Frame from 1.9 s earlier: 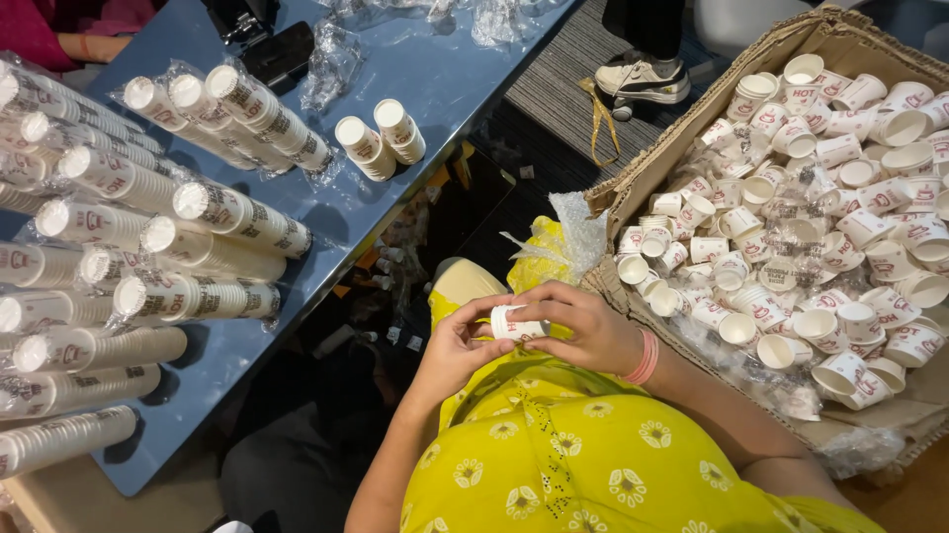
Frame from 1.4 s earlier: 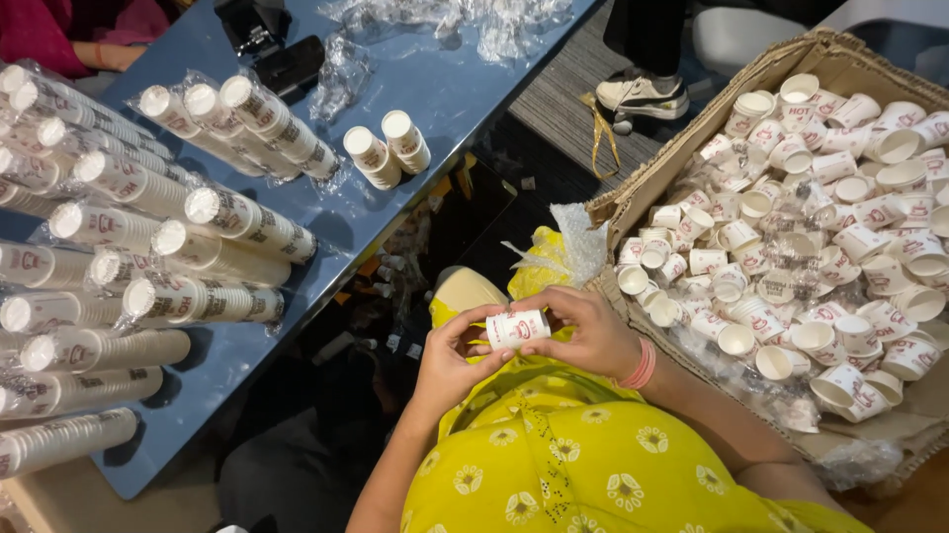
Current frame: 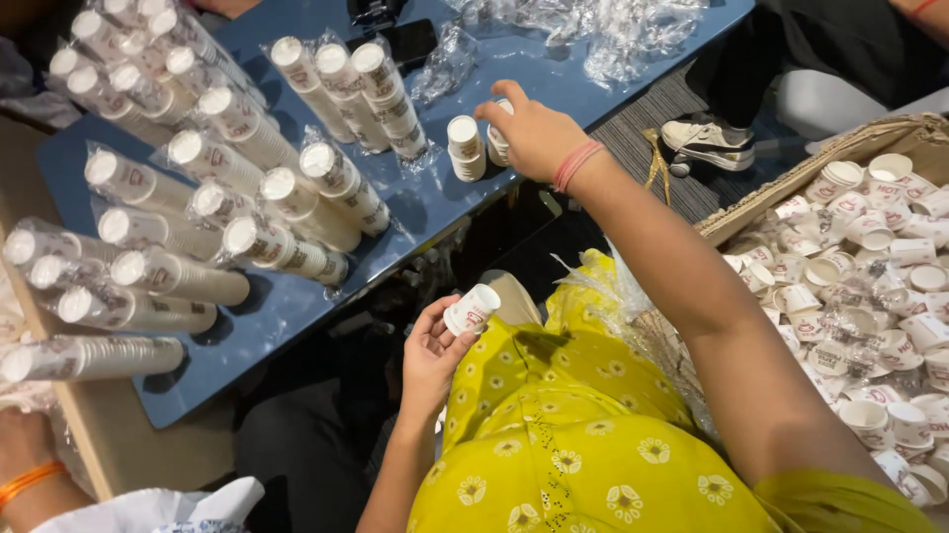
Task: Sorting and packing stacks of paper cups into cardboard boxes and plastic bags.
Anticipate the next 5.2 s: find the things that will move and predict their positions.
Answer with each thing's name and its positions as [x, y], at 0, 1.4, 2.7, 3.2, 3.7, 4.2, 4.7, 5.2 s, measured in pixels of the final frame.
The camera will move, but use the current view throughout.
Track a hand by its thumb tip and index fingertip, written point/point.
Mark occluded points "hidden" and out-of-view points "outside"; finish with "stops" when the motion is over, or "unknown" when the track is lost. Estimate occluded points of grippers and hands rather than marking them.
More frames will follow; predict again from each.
white printed paper cup: [472, 311] [471, 283] hidden hidden hidden hidden hidden hidden
white printed paper cup: hidden hidden hidden hidden hidden hidden [892, 225] [933, 203]
white printed paper cup: hidden hidden hidden hidden hidden [920, 228] [851, 254] [867, 243]
clear plastic cup sleeve: [923, 313] [923, 313] [923, 313] [827, 213] [784, 232] [867, 274] [827, 311] [775, 311]
left hand: [474, 336]/[460, 299] [454, 310]/[471, 273] [480, 306]/[486, 291] [496, 305]/[501, 290] [492, 305]/[497, 292] [493, 305]/[498, 290] [501, 307]/[506, 292] [508, 306]/[512, 290]
right hand: [510, 152]/[483, 123] [471, 302]/[452, 280] [797, 265]/[836, 224] [813, 240]/[808, 192] [774, 237]/[789, 201] [924, 252]/[939, 223] [873, 270]/[889, 256] [848, 246]/[894, 230]

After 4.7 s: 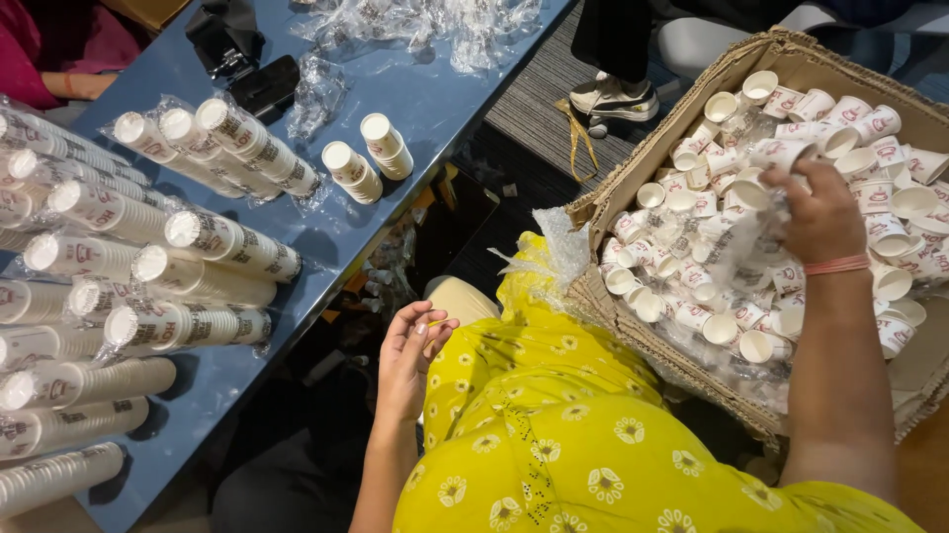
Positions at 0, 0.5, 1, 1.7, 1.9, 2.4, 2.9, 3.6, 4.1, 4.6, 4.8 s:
short stack of paper cups: [351, 173] [351, 173] [351, 173] [351, 173] [356, 163] [373, 186] [367, 169] [361, 165] [366, 162] [364, 166] [373, 168]
white printed paper cup: [780, 155] [791, 132] [467, 297] [322, 146] [341, 150] [367, 179] [359, 159] [353, 152] [359, 146] [357, 149] hidden
white printed paper cup: [752, 191] [747, 181] [520, 308] [521, 302] [517, 303] [520, 296] [514, 298] [378, 100] [385, 126] [388, 126] hidden
clear plastic cup sleeve: [737, 252] [690, 263] stops
left hand: [424, 323]/[429, 306] [431, 320]/[435, 302] [498, 314]/[475, 268] [346, 151]/[309, 131] [359, 153]/[325, 131] [388, 185]/[365, 154] [385, 165]/[366, 152] [388, 176]/[361, 157] [395, 181]/[340, 139] [400, 189]/[339, 140] [406, 190]/[343, 141]
right hand: [775, 202]/[784, 185] [733, 187]/[764, 164] [520, 345]/[496, 296] [520, 329]/[506, 295] [516, 330]/[503, 296] [518, 323]/[508, 290] [509, 323]/[497, 292] [385, 105]/[351, 95] [403, 171]/[369, 122] [454, 188]/[436, 129] [655, 166]/[671, 126]

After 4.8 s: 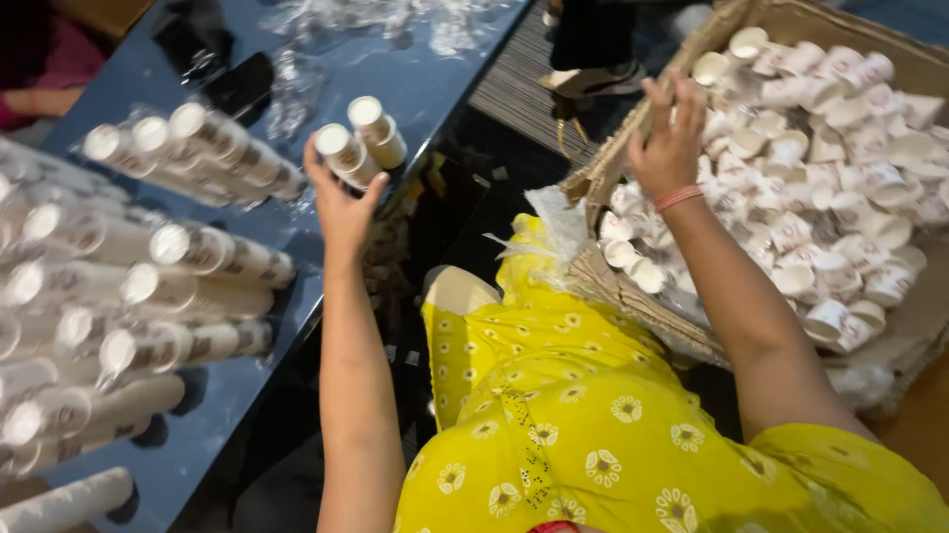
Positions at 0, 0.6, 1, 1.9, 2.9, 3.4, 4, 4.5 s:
clear plastic cup sleeve: [679, 223] [679, 223] [710, 209] [815, 202] [791, 211] stops
white printed paper cup: hidden hidden [779, 146] [870, 128] [660, 180] [540, 250] [510, 297] [484, 322]
white printed paper cup: hidden hidden hidden outside [631, 262] [548, 319] [463, 290] [448, 310]
left hand: [386, 178]/[314, 133] [380, 166]/[313, 126] [382, 175]/[311, 131] [377, 175]/[298, 139] [500, 286]/[477, 244] [554, 324]/[547, 287] [475, 290]/[471, 271] [477, 317]/[459, 290]
right hand: [638, 129]/[650, 85] [685, 200]/[696, 171] [747, 155]/[781, 127] outside/[919, 120] [648, 212]/[671, 164] [533, 290]/[547, 240] [518, 339]/[503, 297] [483, 354]/[451, 310]

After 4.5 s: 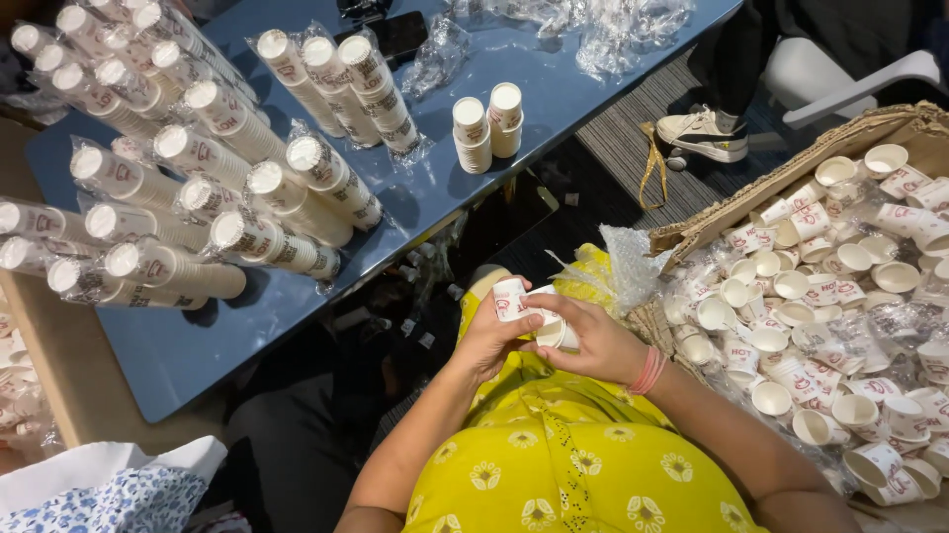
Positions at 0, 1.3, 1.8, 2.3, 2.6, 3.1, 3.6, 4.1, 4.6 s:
white printed paper cup: [552, 323] [536, 283] [537, 71] [491, 81] [498, 83] [498, 83] hidden hidden hidden
white printed paper cup: hidden [474, 222] [431, 151] [444, 157] [458, 177] [513, 80] [496, 83] [496, 83] hidden
white printed paper cup: [512, 301] [444, 227] [405, 169] [421, 171] [434, 178] [430, 180] [435, 176] [447, 188] [466, 95]
left hand: [540, 316]/[527, 286] [465, 244]/[464, 195] [440, 168]/[411, 138] [450, 172]/[422, 142] [458, 194]/[448, 154] [457, 194]/[446, 153] [462, 200]/[406, 129] [455, 209]/[398, 128] [467, 197]/[382, 127]
right hand: [538, 352]/[524, 300] [529, 316]/[505, 252] [548, 93]/[521, 42] [520, 119]/[480, 90] [464, 213]/[445, 178] [510, 108]/[523, 80] [478, 169]/[482, 135] [441, 207]/[425, 171] [460, 117]/[439, 66]

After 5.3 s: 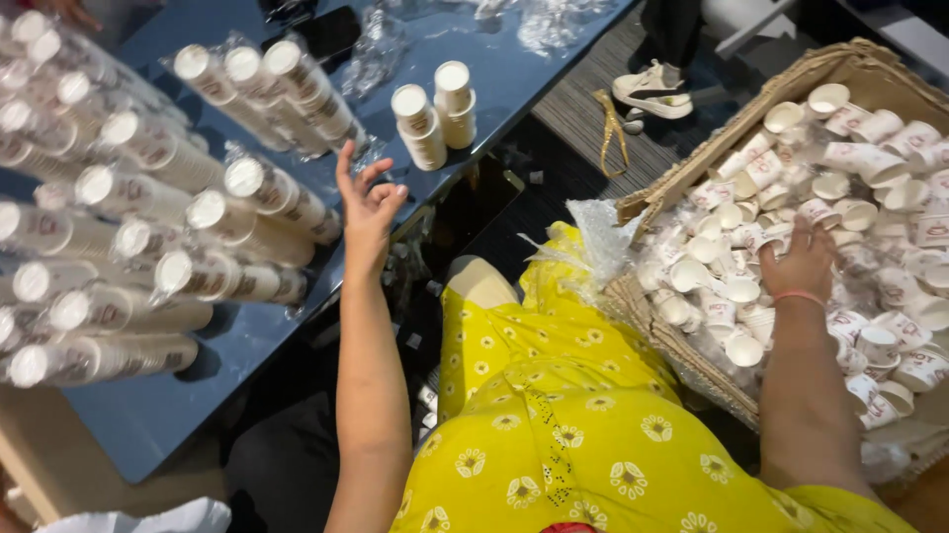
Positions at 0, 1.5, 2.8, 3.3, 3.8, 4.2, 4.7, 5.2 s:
short stack of paper cups: [455, 105] [455, 105] [455, 105] [455, 105] [440, 130] [449, 109] stops
white printed paper cup: hidden [539, 276] [393, 122] [397, 119] [401, 112] [414, 111] hidden hidden
white printed paper cup: hidden [565, 259] [457, 76] [426, 96] [434, 103] [456, 98] hidden hidden
left hand: [403, 191]/[349, 143] [537, 290]/[539, 256] [410, 143]/[378, 97] [419, 148]/[388, 108] [426, 145]/[386, 104] [450, 157]/[383, 103] [440, 145]/[376, 98] [522, 239]/[484, 199]
right hand: [766, 247]/[800, 221] [536, 273]/[558, 246] [452, 79]/[449, 47] [414, 110]/[410, 84] [423, 138]/[415, 85] [675, 150]/[700, 111] [727, 249]/[734, 222] [764, 206]/[778, 187]

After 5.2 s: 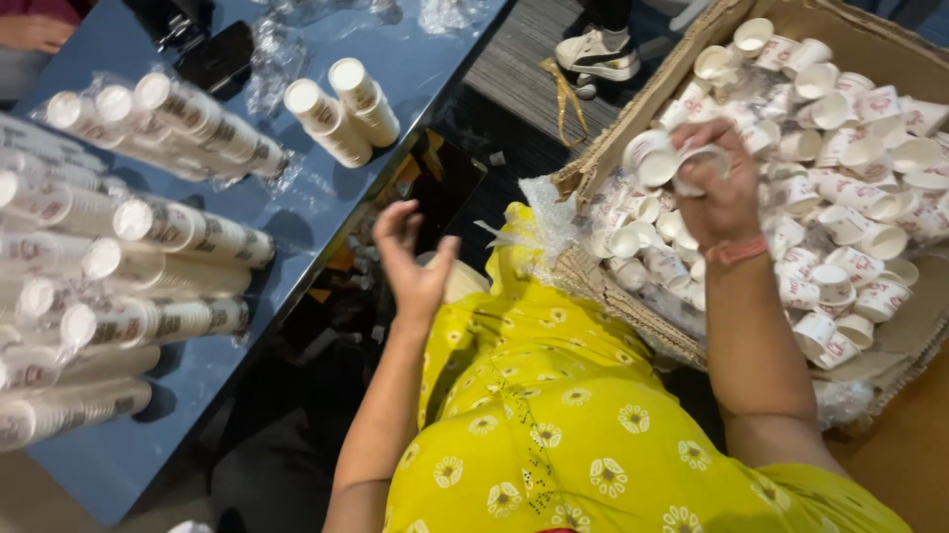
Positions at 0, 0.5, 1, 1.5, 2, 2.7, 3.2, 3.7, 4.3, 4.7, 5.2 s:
short stack of paper cups: [329, 124] [329, 124] [329, 124] [329, 124] [315, 151] [320, 134] [322, 129] [325, 135] [320, 126] [320, 132] [304, 138]
short stack of paper cups: [365, 104] [365, 104] [365, 104] [360, 135] [355, 130] [363, 112] [359, 111] stops
white printed paper cup: [652, 158] [351, 234] [274, 200] [255, 196] [264, 144] [294, 121] [300, 112] hidden hidden hidden hidden
white printed paper cup: [700, 169] [484, 235] [365, 67] [325, 125] [322, 121] [342, 97] [341, 91] hidden hidden hidden hidden
bunch of paper cups: hidden hidden hidden hidden hidden hidden hidden hidden [702, 191] [750, 150] [511, 130]
left hand: [452, 237]/[404, 203] [380, 232]/[348, 206] [294, 188]/[264, 180] [279, 184]/[253, 175] [290, 135]/[251, 114] [333, 133]/[310, 121] [353, 159]/[310, 131] [371, 168]/[291, 123] [365, 155]/[290, 114] [356, 157]/[279, 122] [347, 170]/[252, 136]
right hand: [683, 167]/[693, 145] [475, 228]/[465, 222] [337, 81]/[329, 60] [325, 135]/[266, 80] [326, 158]/[289, 124] [355, 153]/[350, 103] [367, 161]/[354, 112] [575, 136]/[587, 91] [682, 211]/[694, 178] [720, 158]/[742, 137] [504, 128]/[495, 101]

